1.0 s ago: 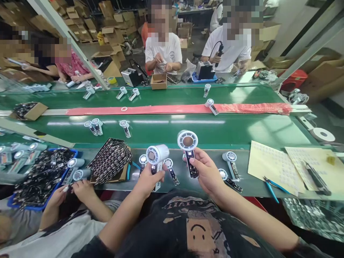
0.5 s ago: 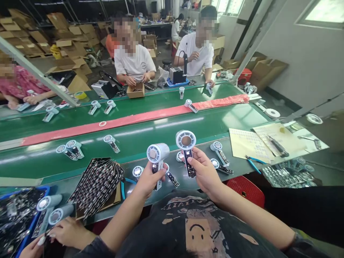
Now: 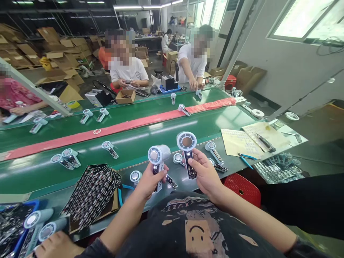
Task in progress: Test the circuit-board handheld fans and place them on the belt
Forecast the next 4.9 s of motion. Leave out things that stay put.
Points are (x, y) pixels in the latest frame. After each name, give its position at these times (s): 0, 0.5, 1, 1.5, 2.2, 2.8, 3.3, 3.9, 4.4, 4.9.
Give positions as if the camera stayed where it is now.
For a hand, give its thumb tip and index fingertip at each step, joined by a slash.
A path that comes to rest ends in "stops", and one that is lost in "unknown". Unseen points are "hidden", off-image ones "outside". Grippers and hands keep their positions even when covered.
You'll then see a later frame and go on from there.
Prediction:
light blue handheld fan with exposed circuit board: (157, 160) (148, 168) (146, 168) (144, 170) (148, 168) (148, 170) (116, 206) (118, 182) (150, 155) (158, 152)
light blue handheld fan with exposed circuit board: (188, 150) (175, 155) (171, 151) (178, 169) (175, 174) stops
light blue handheld fan with exposed circuit board: (110, 148) (110, 148) (110, 148) (110, 148) (110, 148) (110, 148) (122, 145) (98, 149) (132, 133) (147, 139)
left hand: (169, 170)/(164, 167) (160, 176)/(155, 173) (158, 175)/(153, 172) (152, 176)/(149, 176) (153, 174)/(150, 173) (149, 176)/(151, 175) (120, 207)/(123, 203) (124, 185)/(121, 183) (155, 161)/(152, 155) (163, 162)/(159, 153)
right hand: (187, 159)/(189, 149) (177, 162)/(178, 152) (175, 159)/(172, 155) (182, 182)/(180, 175) (193, 175)/(191, 168) (180, 171)/(178, 168) (131, 149)/(133, 148) (142, 156)/(141, 153) (167, 156)/(167, 148) (174, 159)/(174, 145)

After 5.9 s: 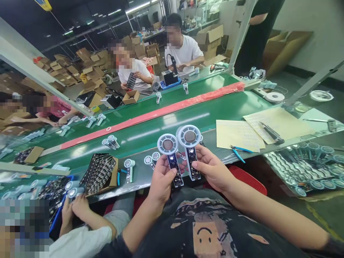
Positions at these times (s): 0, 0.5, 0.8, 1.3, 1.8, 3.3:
light blue handheld fan with exposed circuit board: (170, 154) (189, 166) (188, 171) (161, 187) (130, 205) (147, 167)
light blue handheld fan with exposed circuit board: (190, 145) (228, 159) (235, 166) (190, 203) (108, 246) (152, 156)
left hand: (179, 167)/(172, 156) (203, 181)/(188, 167) (204, 188)/(186, 171) (174, 209)/(164, 184) (135, 226)/(134, 204) (155, 176)/(149, 167)
right hand: (190, 164)/(188, 147) (215, 176)/(206, 156) (218, 181)/(207, 160) (189, 203)/(182, 174) (143, 225)/(151, 192) (164, 169)/(162, 157)

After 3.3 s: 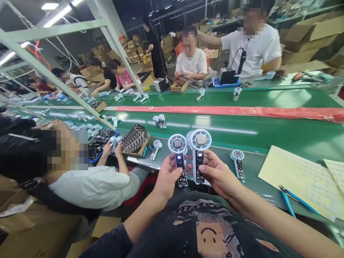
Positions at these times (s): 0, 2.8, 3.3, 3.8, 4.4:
light blue handheld fan with exposed circuit board: (179, 155) hidden hidden (236, 119) (211, 122)
light blue handheld fan with exposed circuit board: (200, 150) hidden (287, 177) (305, 168) (303, 167)

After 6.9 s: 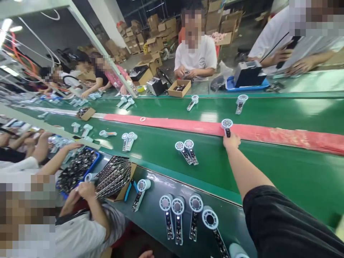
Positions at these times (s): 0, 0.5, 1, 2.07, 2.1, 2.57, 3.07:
light blue handheld fan with exposed circuit board: (182, 150) (184, 149) (153, 192) outside outside outside outside
light blue handheld fan with exposed circuit board: (191, 149) (192, 148) (173, 190) outside outside outside outside
right hand: (223, 135)/(228, 131) (188, 160)/(190, 157) (156, 242)/(155, 209) outside outside outside outside

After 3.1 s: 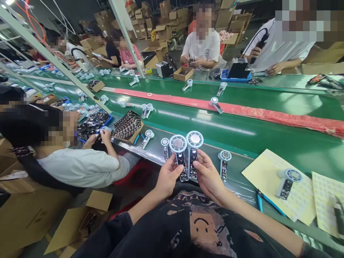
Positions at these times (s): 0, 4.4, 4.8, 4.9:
light blue handheld fan with exposed circuit board: (180, 153) (211, 142) (187, 137) (185, 130)
light blue handheld fan with exposed circuit board: (194, 148) (218, 137) (198, 134) (196, 131)
right hand: (194, 162)/(196, 151) (204, 153)/(218, 142) (187, 146)/(199, 135) (187, 142)/(198, 131)

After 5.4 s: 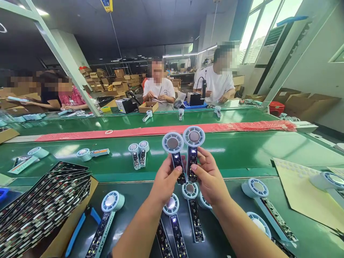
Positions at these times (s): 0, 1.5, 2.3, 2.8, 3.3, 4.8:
light blue handheld fan with exposed circuit board: (175, 152) (176, 153) (186, 157) (187, 158) (187, 156) hidden
light blue handheld fan with exposed circuit board: (193, 146) (190, 249) (186, 251) (186, 251) (186, 251) hidden
left hand: (184, 166)/(183, 154) (180, 173)/(179, 155) (190, 180)/(190, 160) (191, 178)/(189, 158) (192, 179)/(189, 155) (171, 241)/(190, 231)
right hand: (191, 165)/(195, 149) outside/(196, 245) (195, 186)/(193, 163) (190, 181)/(190, 161) (189, 179)/(189, 159) unknown

